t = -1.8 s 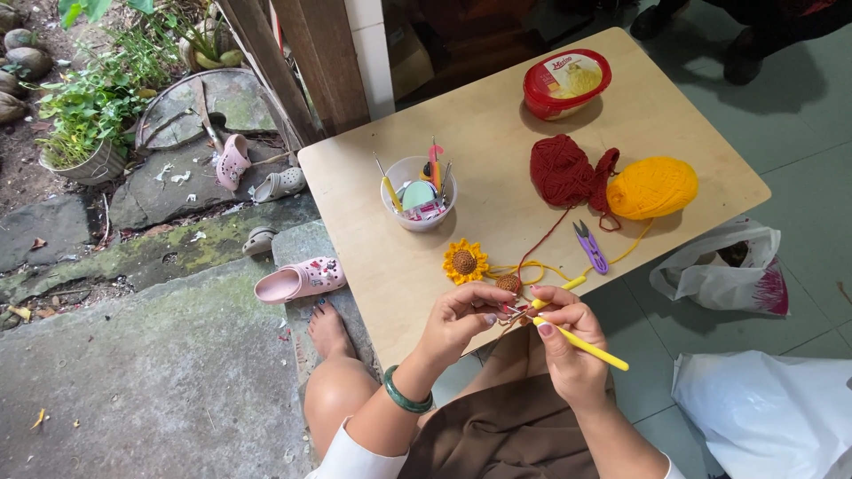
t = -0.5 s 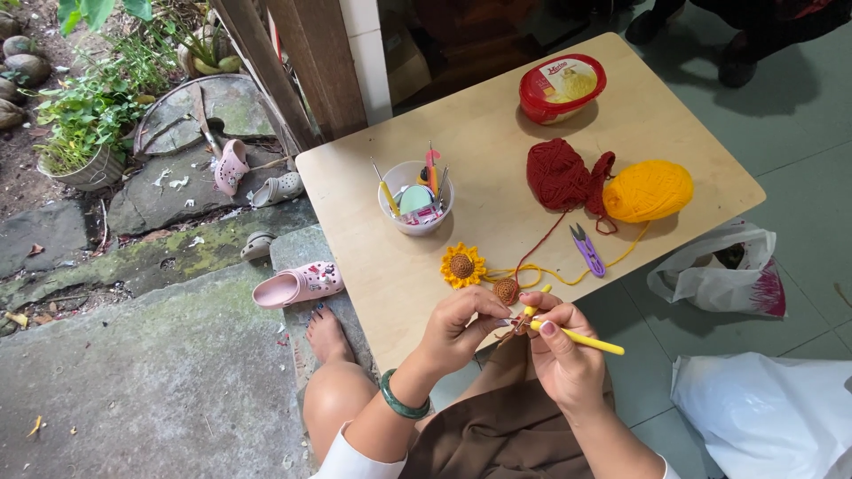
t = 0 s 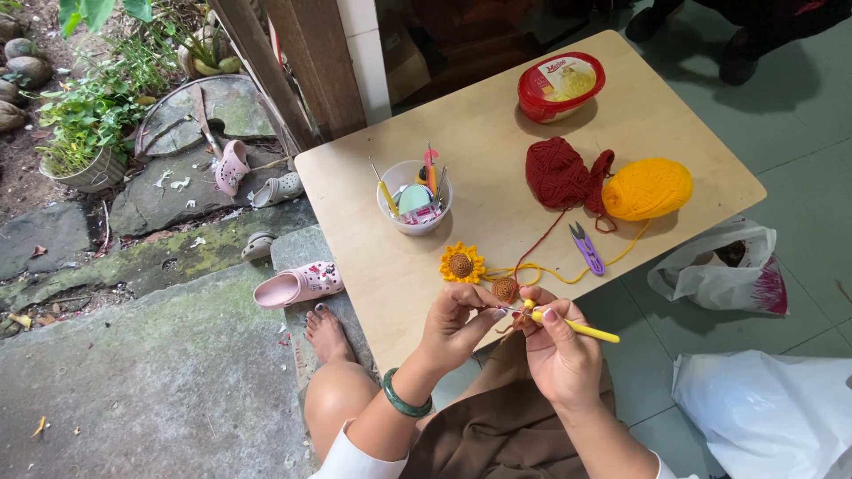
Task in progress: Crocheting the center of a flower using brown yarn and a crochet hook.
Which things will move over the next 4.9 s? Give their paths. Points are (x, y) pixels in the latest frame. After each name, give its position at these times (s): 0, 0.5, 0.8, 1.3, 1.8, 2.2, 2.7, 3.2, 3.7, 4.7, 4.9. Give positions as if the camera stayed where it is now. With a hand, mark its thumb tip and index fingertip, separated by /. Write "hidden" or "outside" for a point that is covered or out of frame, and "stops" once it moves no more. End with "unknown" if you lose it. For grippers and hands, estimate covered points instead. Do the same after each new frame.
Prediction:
yellow-handled crochet hook: (564, 323) (559, 336) (562, 338) (567, 338) (562, 319) (526, 308) (505, 324) (513, 326) (519, 327) stops
yellow-handled crochet hook: (527, 306) (536, 302) (542, 300) (522, 307) (519, 295) (497, 298) (472, 317) (476, 315) (480, 328) stops
small brown crochet piece with yarn tail: (516, 318) (512, 317) (514, 321) (507, 331) (506, 325) (483, 319) (465, 340) (466, 342) (469, 348) stops
left hand: (497, 312)/(474, 310) (492, 307)/(471, 295) (491, 312)/(479, 301) (497, 329)/(510, 309) (500, 323)/(517, 311) (480, 322)/(491, 309) (461, 344)/(465, 332) (465, 342)/(468, 329) (464, 349)/(466, 342) stops
right hand: (547, 314)/(543, 316) (536, 325)/(536, 323) (537, 332)/(533, 323) (542, 332)/(538, 331) (539, 316)/(531, 318) (515, 306)/(508, 309) (499, 319)/(487, 323) (509, 317)/(493, 320) (513, 319)/(498, 323) stops

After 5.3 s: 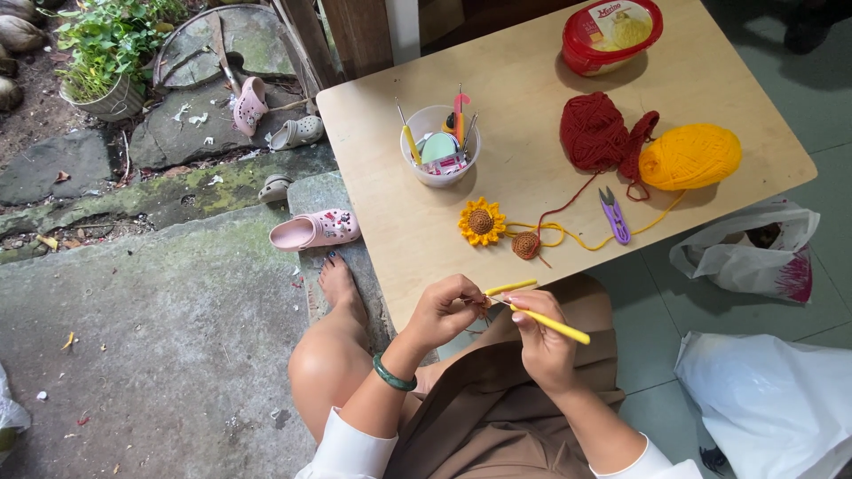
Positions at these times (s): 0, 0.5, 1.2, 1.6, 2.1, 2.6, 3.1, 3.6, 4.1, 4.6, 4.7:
yellow-handled crochet hook: (541, 318) (565, 243) (567, 211) stops
yellow-handled crochet hook: (502, 289) (498, 281) (504, 269) (556, 276) (558, 281) (560, 288) (560, 296) (593, 291) (602, 291) (577, 302) (580, 302)
small brown crochet piece with yarn tail: (482, 305) (474, 291) (468, 270) (518, 265) (525, 275) (526, 274) (530, 284) (543, 280) (552, 276) (535, 283) (535, 281)
left hand: (480, 307)/(484, 302) (474, 291)/(476, 287) (457, 261)/(465, 258) (513, 254)/(517, 256) (520, 269)/(517, 233) (523, 271)/(520, 246) (523, 280)/(519, 239) (524, 292)/(507, 268) (505, 273)/(507, 268) (535, 288)/(538, 238) (537, 288)/(541, 240)
right hand: (516, 311)/(510, 301) (563, 254)/(573, 251) (577, 255)/(576, 248) (557, 274)/(549, 260) (544, 281)/(556, 273) (541, 285)/(556, 281) (536, 288)/(551, 288) (570, 286)/(576, 288) (585, 285)/(581, 281) (560, 298)/(547, 294) (564, 296)/(551, 292)

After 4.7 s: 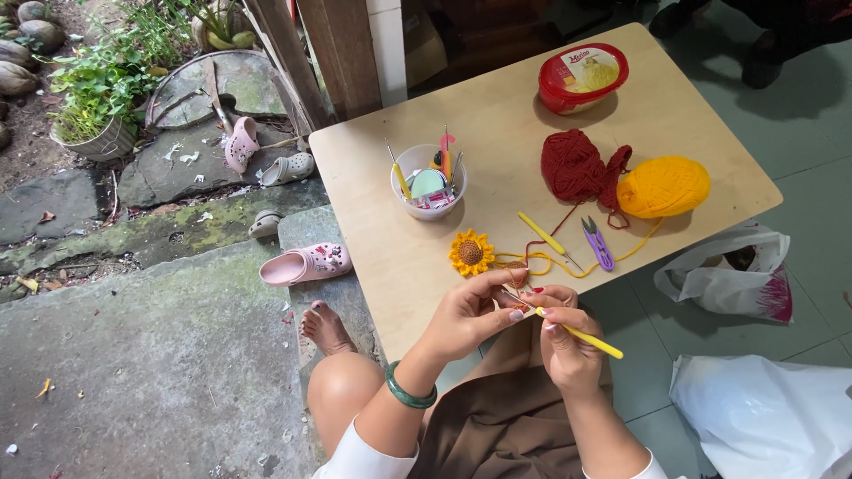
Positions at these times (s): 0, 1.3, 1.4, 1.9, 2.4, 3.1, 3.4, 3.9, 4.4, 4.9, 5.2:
yellow-handled crochet hook: (567, 329) (566, 333) (569, 333) (564, 337) (567, 315) (566, 329) (566, 328) (569, 330) (581, 324) (599, 329) (602, 332)
left hand: (526, 317)/(527, 270) (520, 310)/(523, 265) (519, 311)/(522, 265) (529, 312)/(513, 262) (526, 311)/(515, 261) (518, 310)/(524, 265) (520, 306)/(512, 256) (526, 308)/(511, 254) stops
right hand: (552, 323)/(539, 320) (539, 325)/(539, 318) (541, 322)/(540, 314) (545, 321)/(539, 319) (553, 315)/(553, 300) (545, 322)/(541, 315) (546, 321)/(541, 314) (550, 324)/(542, 320) (565, 324)/(559, 319) (587, 327)/(565, 328) (591, 331)/(566, 334)

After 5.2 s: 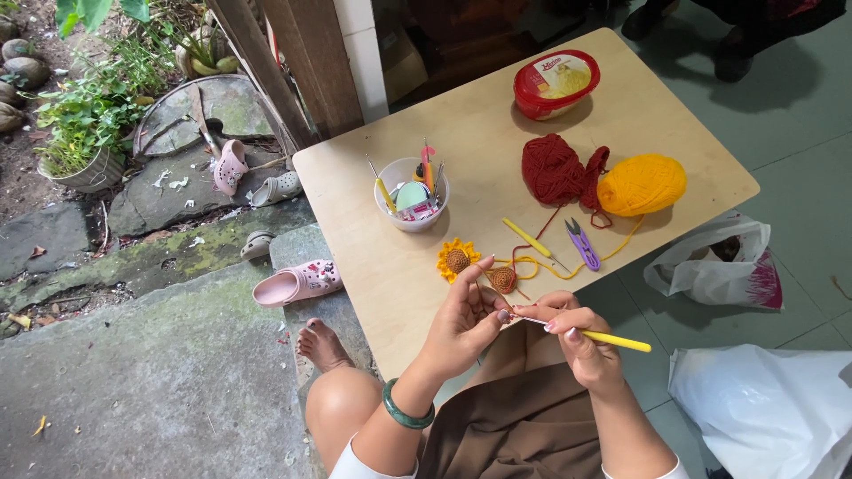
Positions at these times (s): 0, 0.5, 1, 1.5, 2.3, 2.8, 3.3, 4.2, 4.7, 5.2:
yellow-handled crochet hook: (583, 333) (583, 339) (575, 345) (570, 349) (577, 351) (571, 362) (567, 358) (545, 367) (564, 356) (558, 361)
left hand: (504, 316)/(490, 256) (503, 313)/(490, 256) (500, 309)/(486, 262) (504, 311)/(489, 265) (508, 315)/(495, 269) (502, 311)/(489, 269) (501, 309)/(485, 269) (498, 306)/(478, 278) stops
right hand: (572, 332)/(549, 337) (567, 336)/(547, 339) (555, 339)/(544, 341) (541, 340)/(536, 332) (550, 345)/(543, 346) (544, 346)/(532, 347) (537, 343)/(529, 343) (522, 339)/(513, 333) (534, 341)/(525, 339) (529, 339)/(522, 336)

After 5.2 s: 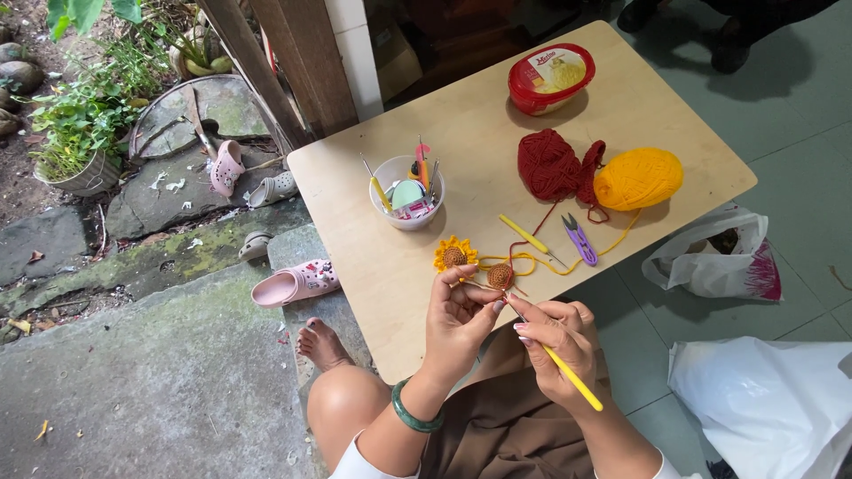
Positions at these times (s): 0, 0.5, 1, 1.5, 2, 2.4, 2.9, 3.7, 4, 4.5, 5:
yellow-handled crochet hook: (555, 358) (563, 351) (567, 338) (550, 316) (554, 320) (555, 321) (556, 322) (565, 326) (570, 332) (559, 348) (549, 349)
small brown crochet piece with yarn tail: (503, 299) (506, 298) (509, 308) (519, 314) (517, 318) (516, 318) (515, 318) (512, 313) (511, 314) (506, 301) (507, 301)
left hand: (499, 305)/(475, 272) (501, 304)/(478, 272) (505, 310)/(486, 274) (508, 321)/(471, 277) (511, 320)/(471, 269) (512, 320)/(471, 264) (512, 320)/(469, 262) (508, 315)/(469, 262) (504, 315)/(462, 257) (501, 306)/(457, 255) (502, 305)/(459, 261)
right hand: (526, 336)/(519, 333) (531, 334)/(525, 329) (549, 336)/(540, 329) (566, 316)/(552, 313) (569, 320)/(556, 319) (567, 322)/(552, 321) (566, 321)/(551, 320) (566, 335)/(546, 327) (566, 338)/(541, 336) (532, 346)/(515, 334) (522, 339)/(515, 320)

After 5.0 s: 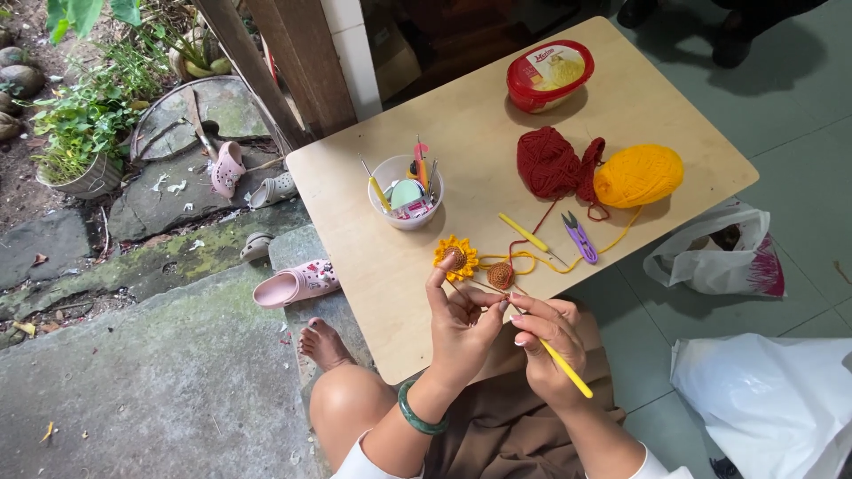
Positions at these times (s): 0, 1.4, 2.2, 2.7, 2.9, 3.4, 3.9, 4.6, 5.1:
yellow-handled crochet hook: (549, 349) (564, 339) (544, 334) (549, 334) (554, 332) (549, 333) (546, 337) (546, 332) (567, 327)
small brown crochet piece with yarn tail: (506, 301) (511, 313) (493, 309) (487, 306) (490, 308) (500, 307) (495, 309) (502, 309) (516, 317)
left hand: (501, 306)/(457, 261) (504, 313)/(469, 255) (489, 312)/(458, 257) (487, 311)/(442, 252) (490, 313)/(444, 251) (497, 313)/(458, 253) (491, 304)/(476, 260) (501, 314)/(471, 254) (492, 333)/(481, 327)
right hand: (521, 340)/(513, 320) (540, 340)/(528, 325) (520, 338)/(509, 323) (525, 338)/(508, 325) (533, 337)/(511, 322) (525, 333)/(509, 312) (523, 341)/(503, 321) (527, 334)/(508, 311) (558, 333)/(541, 307)

